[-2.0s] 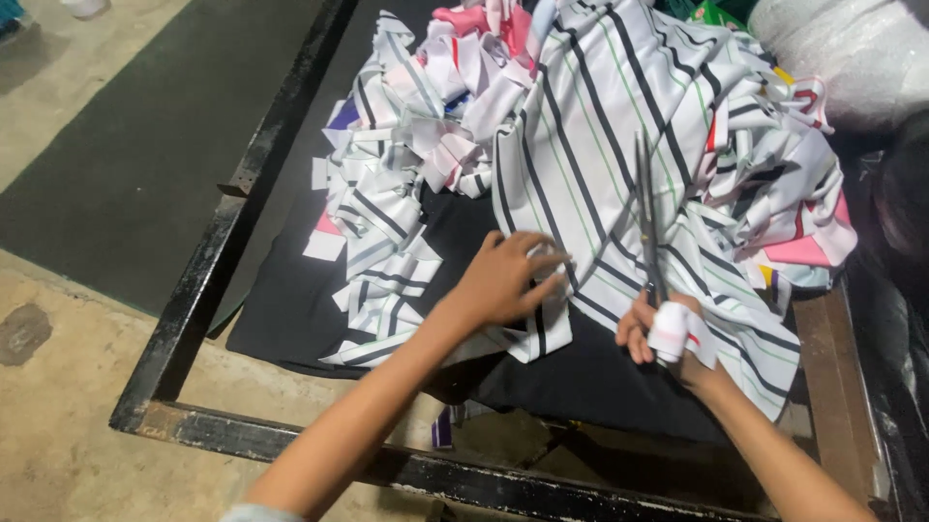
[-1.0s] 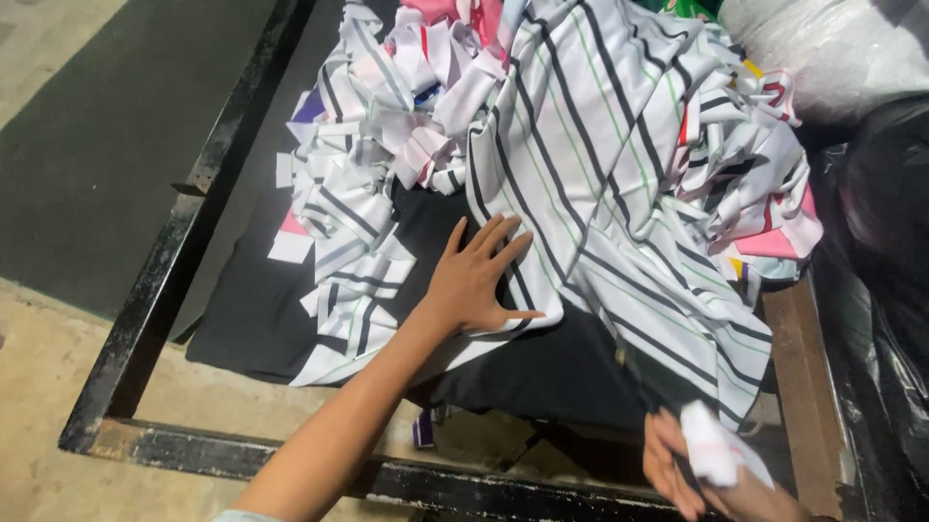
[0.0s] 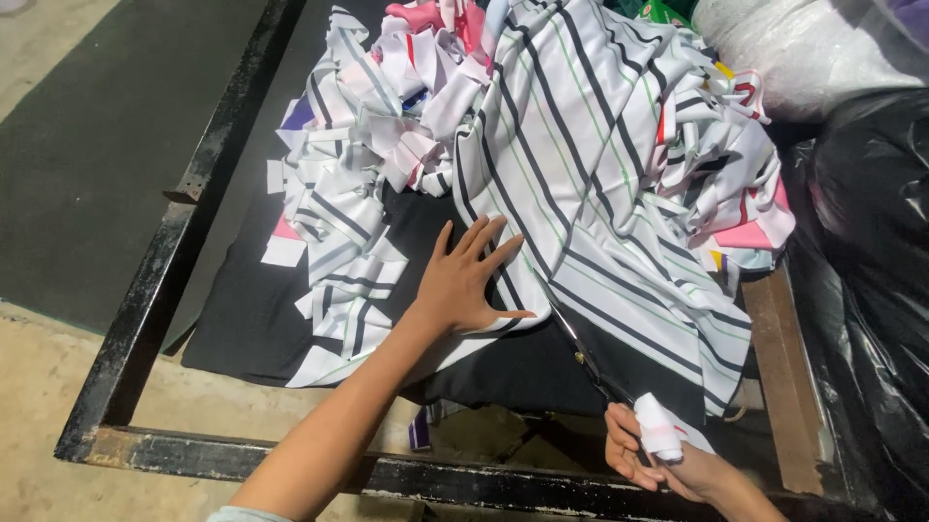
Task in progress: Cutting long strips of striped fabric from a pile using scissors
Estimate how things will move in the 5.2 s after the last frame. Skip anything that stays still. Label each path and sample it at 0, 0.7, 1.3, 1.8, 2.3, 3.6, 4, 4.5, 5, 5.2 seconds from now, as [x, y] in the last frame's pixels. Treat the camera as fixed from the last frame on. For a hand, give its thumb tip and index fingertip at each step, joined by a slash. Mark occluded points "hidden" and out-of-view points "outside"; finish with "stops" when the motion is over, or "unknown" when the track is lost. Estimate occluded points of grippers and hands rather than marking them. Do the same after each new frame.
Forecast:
large black scissors: [581, 358] [578, 357] [574, 354] [568, 348] [566, 345] [620, 253] [655, 246] [628, 360] [596, 361] [583, 348]
left hand: [528, 319]/[523, 235] [528, 320]/[522, 235] [528, 322]/[520, 234] [527, 322]/[520, 235] [528, 322]/[516, 230] [510, 276]/[489, 225] [527, 326]/[509, 227] [536, 307]/[523, 232] [539, 317]/[515, 228] [539, 318]/[512, 227]
right hand: [620, 408]/[629, 447] [616, 411]/[627, 451] [599, 410]/[617, 453] [586, 404]/[611, 458] [577, 399]/[615, 459] [649, 301]/[660, 344] [679, 298]/[678, 337] [687, 422]/[690, 458] [640, 417]/[642, 448] [612, 401]/[632, 444]

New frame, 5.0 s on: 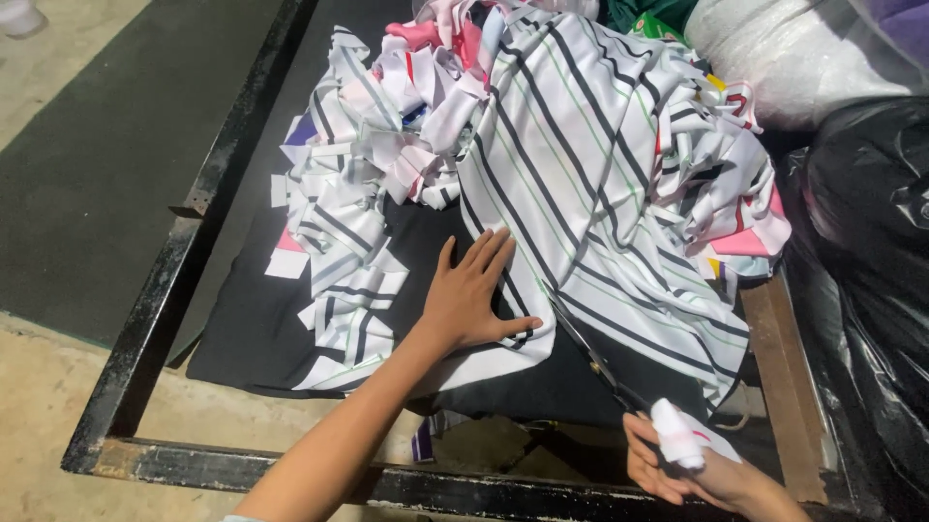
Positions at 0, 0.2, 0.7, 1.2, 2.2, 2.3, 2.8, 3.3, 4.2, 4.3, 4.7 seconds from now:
large black scissors: [597, 367] [583, 355] [577, 355] [576, 354] [566, 344] [565, 342] [570, 342] [570, 339] [563, 326] [564, 325] [563, 318]
right hand: [641, 423]/[644, 455] [612, 407]/[633, 450] [593, 410]/[630, 465] [592, 410]/[626, 467] [576, 402]/[610, 461] [570, 399]/[605, 456] [556, 409]/[609, 432] [552, 404]/[604, 429] [545, 389]/[594, 416] [547, 390]/[595, 414] [545, 380]/[598, 404]

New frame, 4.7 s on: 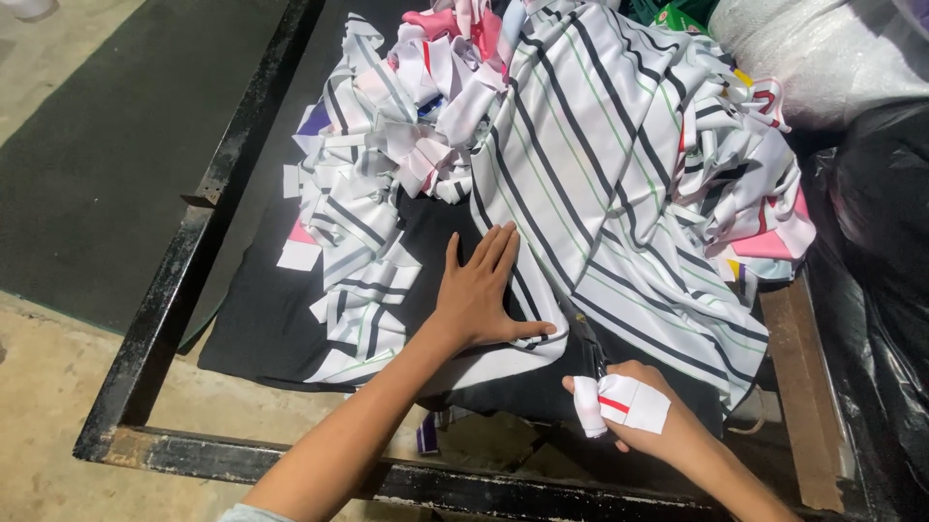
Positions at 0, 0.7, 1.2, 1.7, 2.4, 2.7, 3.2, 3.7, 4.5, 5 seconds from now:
large black scissors: [581, 319] [577, 318] [576, 316] [572, 309] [645, 248] [611, 236] [649, 249] [642, 246] [634, 247] [636, 242]
left hand: [553, 331]/[516, 230] [552, 336]/[514, 231] [552, 336]/[514, 231] [551, 336]/[513, 231] [531, 268]/[496, 241] [531, 287]/[495, 213] [471, 349]/[473, 278] [422, 204]/[435, 185] [549, 281]/[542, 274] unknown
right hand: [561, 381]/[614, 407] [561, 392]/[625, 408] [580, 400]/[622, 405] [587, 393]/[614, 399] [667, 315]/[675, 377] [604, 291]/[607, 305] [625, 299]/[634, 325] [618, 306]/[630, 331] [613, 304]/[627, 331] [620, 305]/[636, 323]

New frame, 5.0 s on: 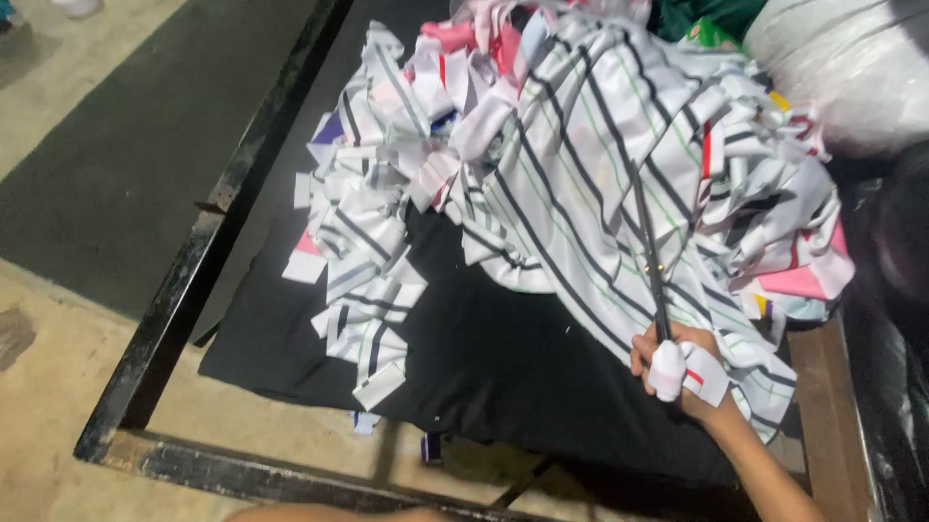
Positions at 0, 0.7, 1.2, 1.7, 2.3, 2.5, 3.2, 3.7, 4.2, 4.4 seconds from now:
large black scissors: [653, 273] [655, 275] [645, 289] [657, 238] [638, 256] [630, 322] [599, 391] [591, 389] [587, 391] [584, 385]
white fabric with black and green stripes: [602, 203] [602, 203] [604, 221] [606, 223] stops
right hand: [633, 338]/[649, 359] [626, 336]/[641, 365] [622, 363]/[633, 385] [606, 311]/[607, 336] [611, 326]/[612, 353] [664, 390]/[644, 431] [640, 442]/[655, 498] [621, 449]/[641, 493] [615, 451]/[635, 496] [610, 447]/[630, 491]

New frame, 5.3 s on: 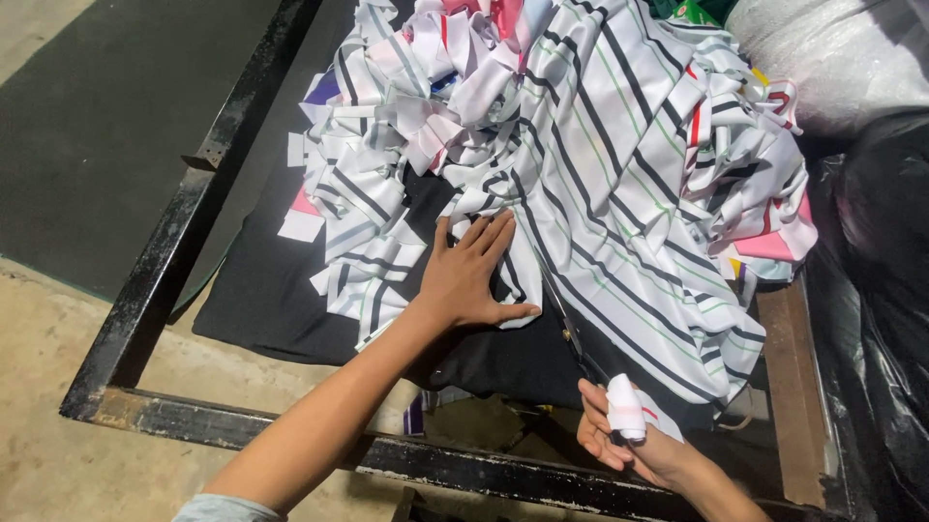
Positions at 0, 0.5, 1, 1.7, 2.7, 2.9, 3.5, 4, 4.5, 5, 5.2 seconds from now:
large black scissors: [568, 334] [565, 327] [563, 328] [558, 323] [552, 308] [549, 301] [546, 294] [609, 280] [662, 239] [636, 234] [620, 234]
left hand: [535, 312]/[514, 218] [535, 314]/[514, 218] [535, 314]/[515, 217] [535, 316]/[513, 217] [536, 316]/[514, 217] [536, 316]/[514, 217] [536, 317]/[510, 214] [505, 272]/[499, 221] [522, 296]/[520, 240] [509, 248]/[488, 213] [477, 219]/[449, 184]
right hand: [583, 385]/[609, 431] [577, 378]/[603, 426] [571, 380]/[589, 442] [570, 373]/[596, 417] [563, 353]/[583, 398] [559, 346]/[580, 390] [554, 341]/[579, 382] [637, 359]/[646, 380] [643, 291]/[641, 333] [608, 291]/[608, 321] [599, 289]/[603, 322]

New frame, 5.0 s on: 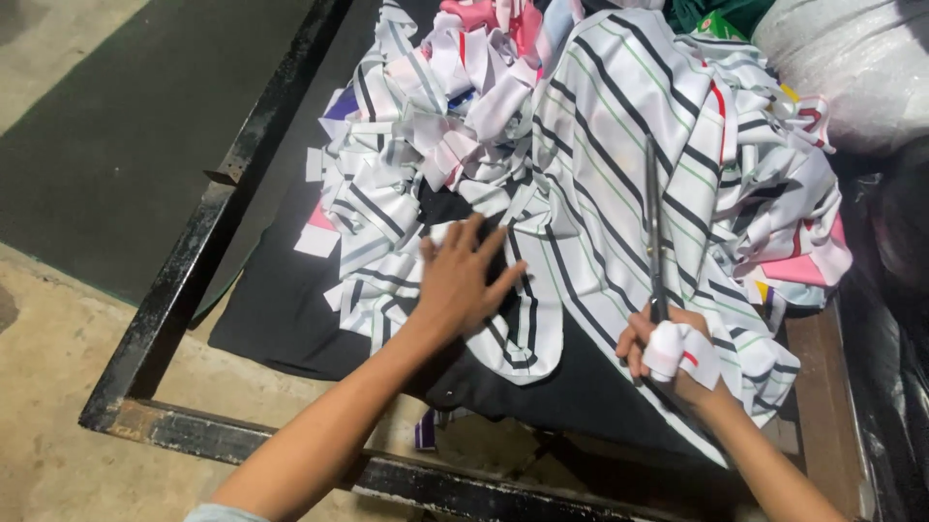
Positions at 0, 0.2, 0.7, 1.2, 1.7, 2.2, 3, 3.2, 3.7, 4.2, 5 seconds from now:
large black scissors: [655, 254] [638, 253] [642, 248] [647, 249] [647, 253] [643, 251] [669, 250] [669, 206] [661, 204] [656, 207] [626, 357]
white fabric with black and green stripes: [624, 210] [621, 207] [614, 202] [608, 206] [608, 210] [606, 208] [609, 215] [616, 212] [611, 216] [608, 221] [611, 231]
left hand: [522, 266]/[501, 230] [490, 236]/[462, 200] [537, 283]/[518, 229] [515, 253]/[476, 210] [510, 245]/[482, 204] [531, 284]/[515, 228] [541, 265]/[525, 235] [562, 240]/[533, 194] [589, 216]/[565, 172] [553, 243]/[549, 206] [530, 325]/[528, 241]
right hand: [625, 312]/[625, 344] [615, 310]/[619, 345] [615, 310]/[621, 345] [619, 308]/[620, 348] [620, 311]/[624, 346] [619, 313]/[625, 346] [646, 312]/[642, 370] [633, 262]/[609, 302] [622, 261]/[619, 290] [621, 262]/[621, 293] [651, 409]/[652, 454]

